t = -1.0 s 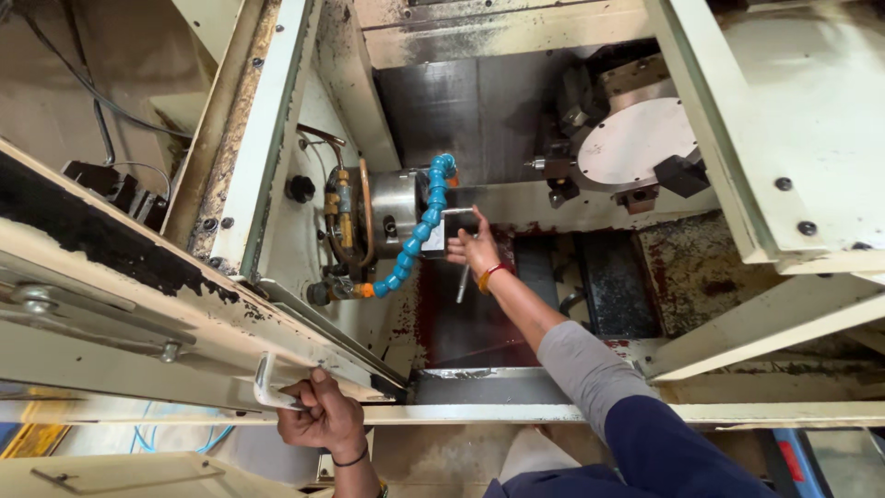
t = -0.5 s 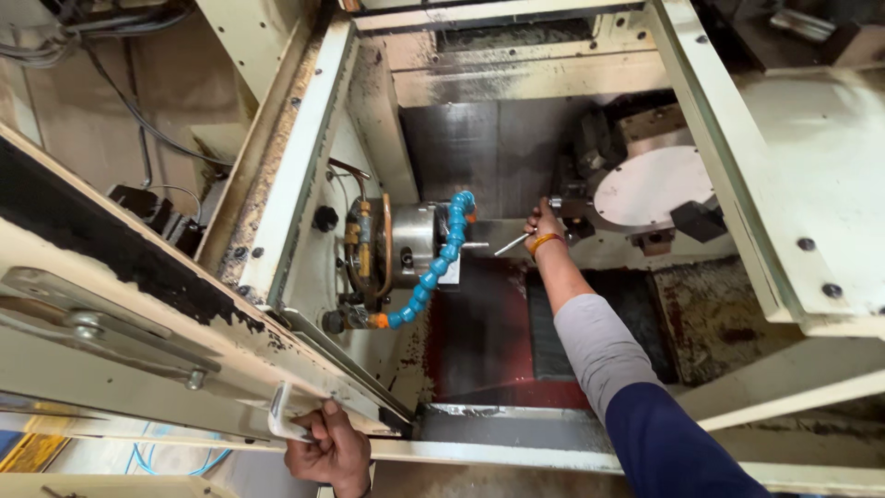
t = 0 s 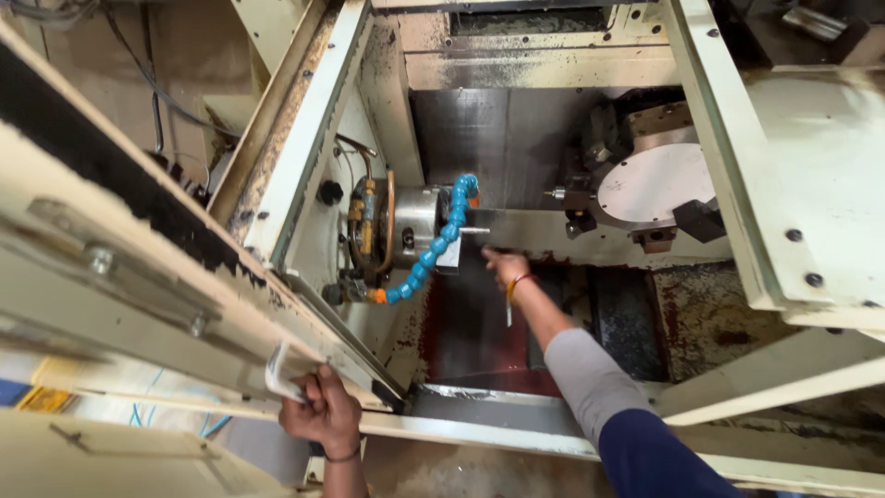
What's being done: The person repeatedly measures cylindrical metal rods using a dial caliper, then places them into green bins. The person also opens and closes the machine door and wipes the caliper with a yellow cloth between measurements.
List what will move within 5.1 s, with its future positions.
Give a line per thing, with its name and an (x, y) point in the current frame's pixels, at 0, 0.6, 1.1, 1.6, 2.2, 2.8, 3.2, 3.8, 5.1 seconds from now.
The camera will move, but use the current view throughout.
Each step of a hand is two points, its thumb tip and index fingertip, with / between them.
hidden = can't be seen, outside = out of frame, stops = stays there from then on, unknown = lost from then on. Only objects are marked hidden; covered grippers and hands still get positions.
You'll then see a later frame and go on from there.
cream sliding machine door: (138, 304) (193, 265) (353, 251) (426, 243) (483, 252) (504, 268) (536, 285) (502, 266) (502, 266)
cylindrical metal rod: (509, 307) (425, 489) hidden hidden hidden outside outside outside outside
left hand: (321, 365)/(320, 387) (327, 333)/(318, 352) (417, 329)/(408, 340) (559, 348)/(543, 331) (723, 386)/(694, 359) (796, 435)/(767, 417) (796, 461)/(759, 407) outside outside
right hand: (479, 245)/(485, 262) (418, 495)/(416, 492) outside outside outside outside outside outside outside

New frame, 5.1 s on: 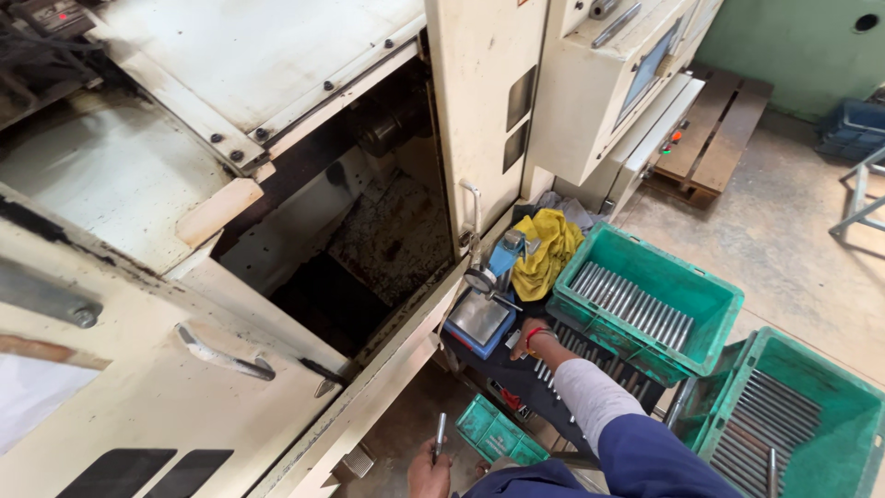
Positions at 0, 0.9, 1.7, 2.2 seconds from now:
cylindrical metal rod: (440, 436) (430, 425) (337, 420) (375, 411)
small metal snap gauge: (516, 340) (473, 422) (393, 413) (419, 429)
cylindrical metal rod: hidden hidden (477, 401) (440, 419)
left hand: (447, 446)/(445, 425) (445, 415)/(440, 428) (374, 411)/(359, 419) (417, 420)/(395, 418)
right hand: (503, 371)/(524, 352) (454, 427)/(460, 421) (450, 372)/(463, 375) (427, 393)/(428, 405)

